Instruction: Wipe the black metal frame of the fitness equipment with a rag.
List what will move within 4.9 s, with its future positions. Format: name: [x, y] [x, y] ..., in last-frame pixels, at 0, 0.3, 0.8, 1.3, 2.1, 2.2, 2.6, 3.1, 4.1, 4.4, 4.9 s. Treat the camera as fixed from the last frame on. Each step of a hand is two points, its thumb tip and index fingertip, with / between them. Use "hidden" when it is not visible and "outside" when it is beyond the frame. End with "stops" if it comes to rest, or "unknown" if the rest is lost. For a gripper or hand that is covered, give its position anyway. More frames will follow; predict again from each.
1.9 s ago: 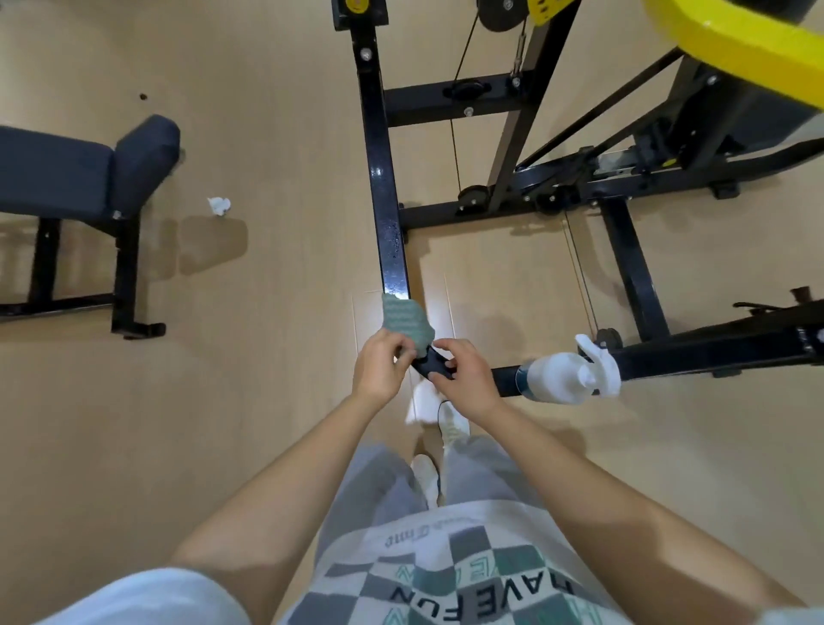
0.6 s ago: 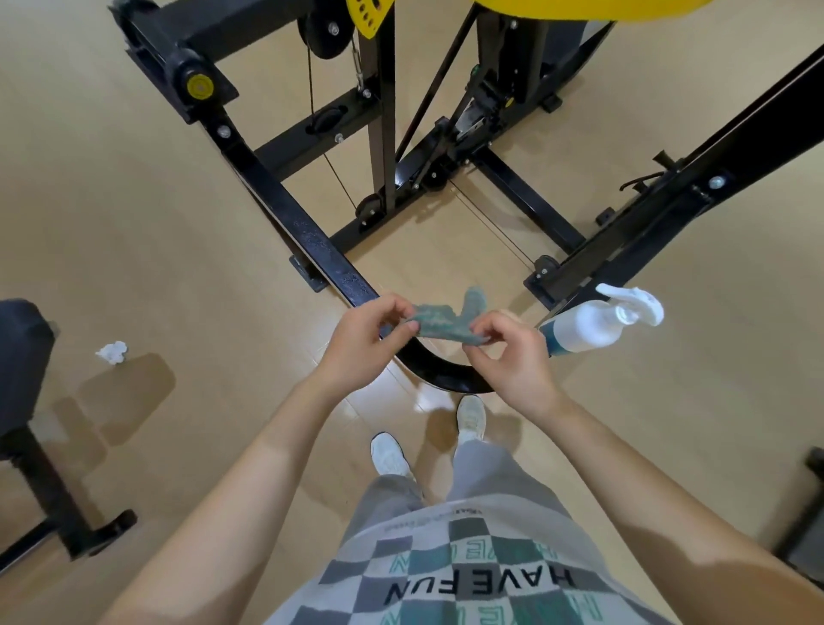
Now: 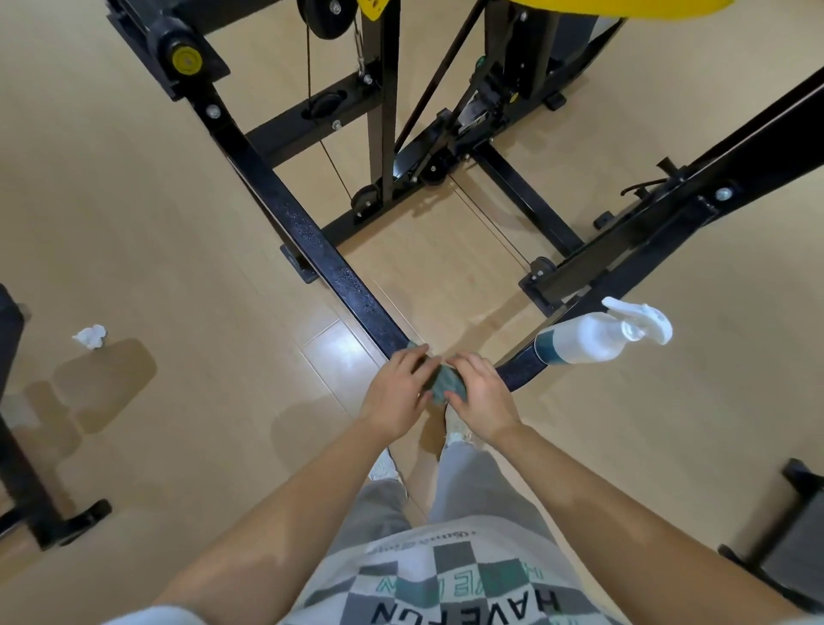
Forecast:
green cleaning rag: [444, 380] [420, 366] [369, 321] [323, 253] [275, 200] [267, 192] [245, 165] [253, 168] [339, 274] [385, 332] [450, 375]
left hand: [425, 395]/[430, 362] [397, 384]/[407, 364] [336, 347]/[349, 322] [285, 277]/[306, 252] [261, 194]/[251, 197] [252, 184]/[244, 186] [220, 155]/[217, 152] [235, 157]/[234, 165] [325, 268]/[305, 238] [367, 317]/[381, 303] [422, 377]/[433, 362]
right hand: [448, 396]/[450, 365] [433, 396]/[434, 361] [381, 349]/[388, 311] [323, 283]/[344, 253] [296, 212]/[284, 190] [288, 203]/[277, 180] [253, 157]/[246, 134] [264, 177]/[259, 146] [356, 311]/[360, 278] [389, 359]/[400, 329] [445, 410]/[457, 386]

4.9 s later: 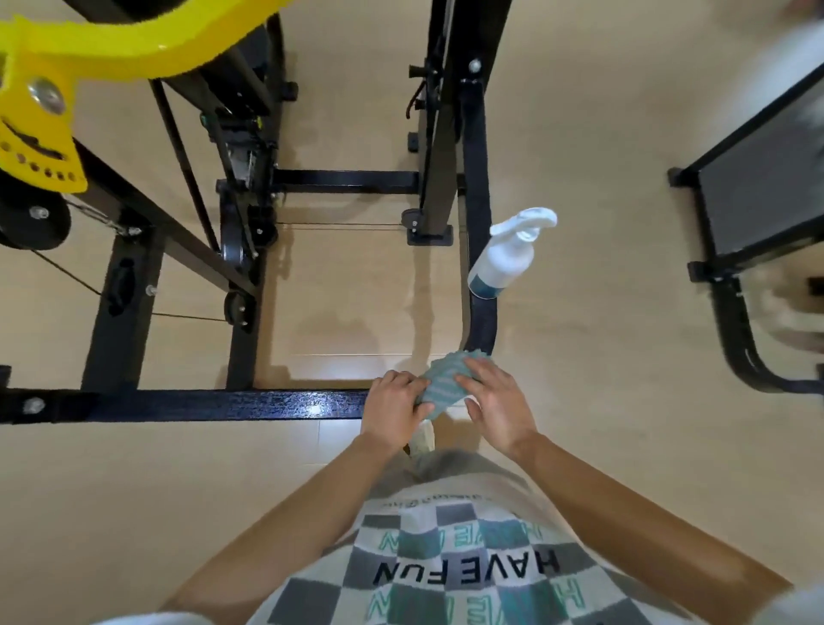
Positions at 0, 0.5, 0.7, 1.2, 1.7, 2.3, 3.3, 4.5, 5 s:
green cleaning rag: [447, 380] [457, 376] [466, 367] [482, 322] [480, 274] [477, 210] [476, 240] [478, 199] [473, 146]
white spray bottle: [505, 259] [505, 259] [498, 261] [426, 269] [440, 319] [470, 309] [488, 342] [489, 351] [489, 351]
left hand: [432, 404]/[426, 383] [483, 315]/[452, 273] [519, 287]/[492, 243] [471, 270]/[433, 257] [483, 315]/[445, 308] [507, 286]/[477, 293] [511, 311]/[482, 336] [531, 254]/[524, 262] [487, 165]/[460, 162]
right hand: [470, 405]/[459, 380] [453, 391]/[471, 353] [469, 373]/[478, 332] [491, 330]/[478, 291] [488, 277]/[468, 246] [481, 210]/[457, 187] [492, 255]/[464, 248] [498, 200]/[470, 202] [499, 151]/[468, 149]

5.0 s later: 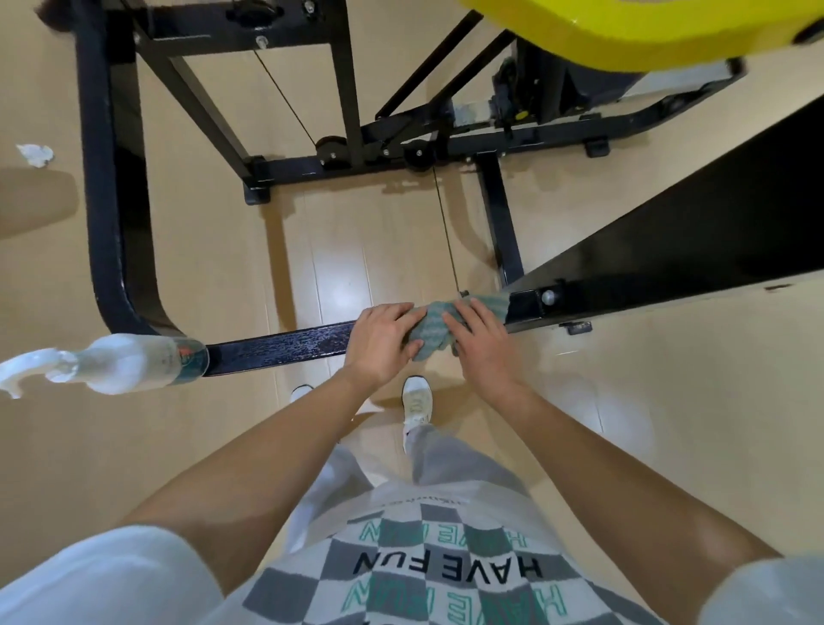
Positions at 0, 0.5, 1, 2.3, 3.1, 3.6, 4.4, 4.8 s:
green cleaning rag: [451, 322] [520, 310] [502, 314] [489, 318] [386, 331] [301, 354] [375, 337] [441, 332]
white spray bottle: [126, 363] [126, 363] [126, 363] [126, 363] [126, 363] [124, 355] [304, 425] [366, 384]
left hand: [420, 341]/[420, 309] [504, 302]/[501, 294] [498, 310]/[506, 288] [458, 329]/[460, 299] [244, 406]/[216, 419] [150, 376]/[100, 351] [324, 436]/[300, 414] [379, 394]/[365, 373]
right hand: [464, 361]/[449, 318] [515, 350]/[517, 329] [504, 323]/[512, 312] [501, 334]/[499, 319] [379, 363]/[365, 338] [327, 362]/[281, 338] [382, 347]/[376, 316] [436, 335]/[448, 319]

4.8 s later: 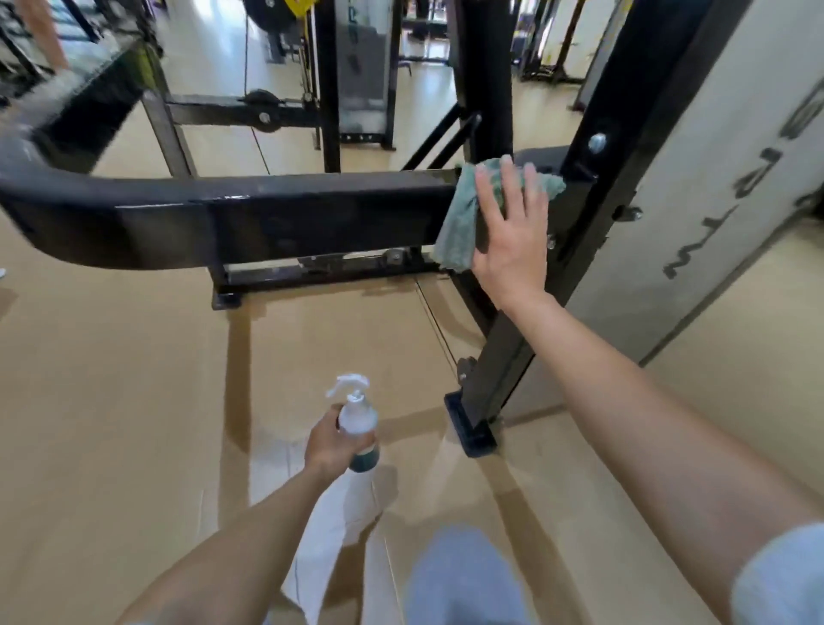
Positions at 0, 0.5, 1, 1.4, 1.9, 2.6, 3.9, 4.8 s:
green cleaning rag: [474, 213] [442, 391] [446, 506] [456, 465] [512, 390] [536, 317] [530, 333] [497, 382]
white spray bottle: [358, 424] [372, 459] [379, 493] [384, 498] stops
left hand: [380, 437]/[356, 414] [389, 475]/[373, 452] [390, 512]/[380, 483] [388, 463]/[387, 454] [490, 373]/[485, 372] [529, 315]/[532, 298] [529, 327]/[525, 312] [495, 375]/[485, 354]
right hand: [466, 232]/[484, 170] [458, 381]/[449, 366] [460, 499]/[448, 488] [462, 474]/[463, 451] [525, 400]/[537, 366] [547, 335]/[552, 308] [535, 341]/[555, 316] [505, 387]/[511, 376]

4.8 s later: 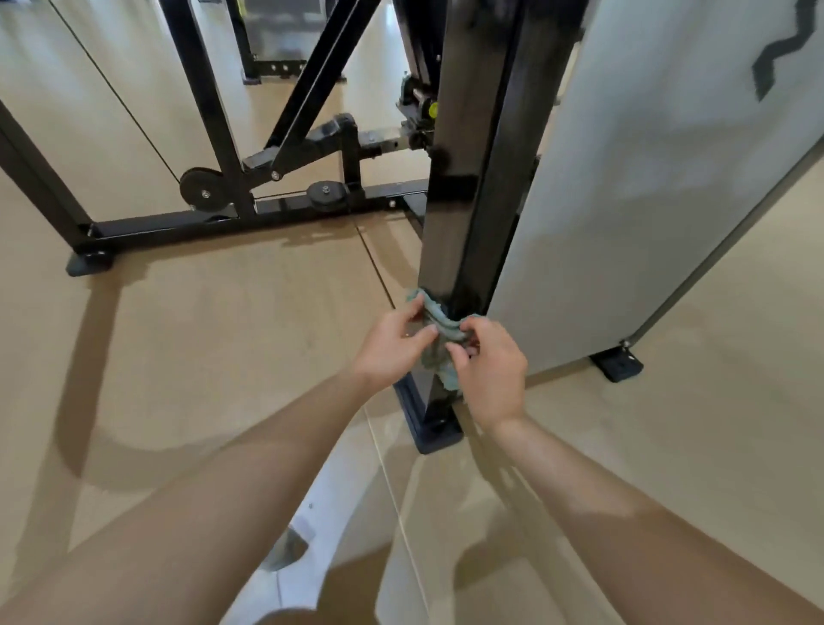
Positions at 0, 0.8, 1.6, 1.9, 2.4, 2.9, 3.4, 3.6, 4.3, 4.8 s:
green cleaning rag: [439, 338] [426, 410] [435, 366] [451, 326] [498, 185] outside outside outside outside outside
left hand: [434, 327]/[420, 294] [416, 421]/[420, 384] [415, 346]/[409, 317] [430, 301]/[425, 290] [474, 194]/[476, 168] outside outside outside outside unknown
right hand: [453, 344]/[461, 325] [420, 434]/[437, 410] [450, 372]/[469, 355] [471, 320]/[498, 314] [497, 215]/[515, 159] outside outside outside outside outside

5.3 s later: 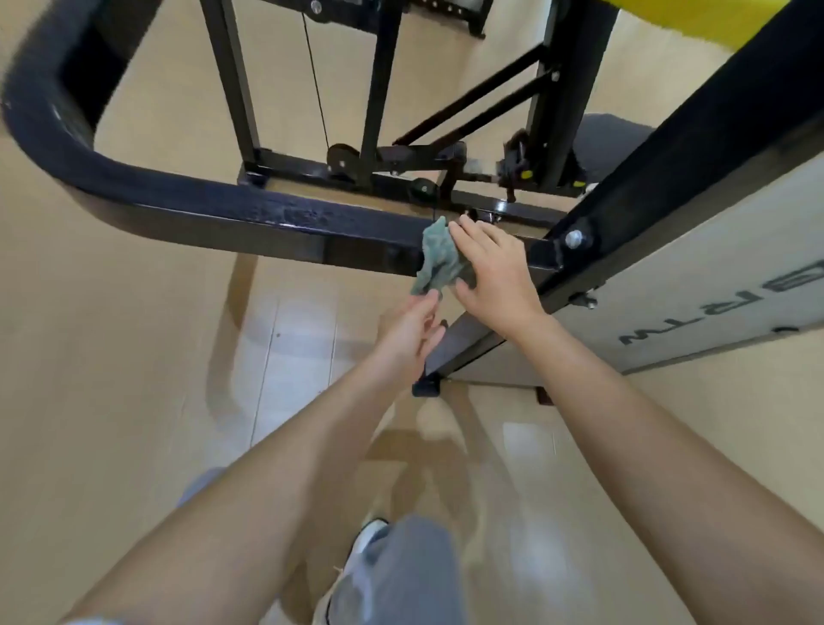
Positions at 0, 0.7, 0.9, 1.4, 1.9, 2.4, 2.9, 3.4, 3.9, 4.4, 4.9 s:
green cleaning rag: [440, 258] [329, 254] [243, 240] [113, 212] [41, 175] [11, 123] [27, 69] [40, 27] outside outside outside
left hand: [440, 296]/[440, 294] [284, 248]/[292, 254] [193, 222]/[209, 233] [68, 216]/[83, 215] [50, 198]/[50, 180] [26, 132]/[32, 146] [27, 56]/[41, 69] [42, 24]/[73, 29] outside outside outside
right hand: [458, 280]/[458, 225] [352, 239]/[358, 232] [265, 213]/[273, 215] [156, 228]/[122, 206] [44, 171]/[21, 147] outside [26, 47]/[12, 29] [22, 19]/outside outside outside outside

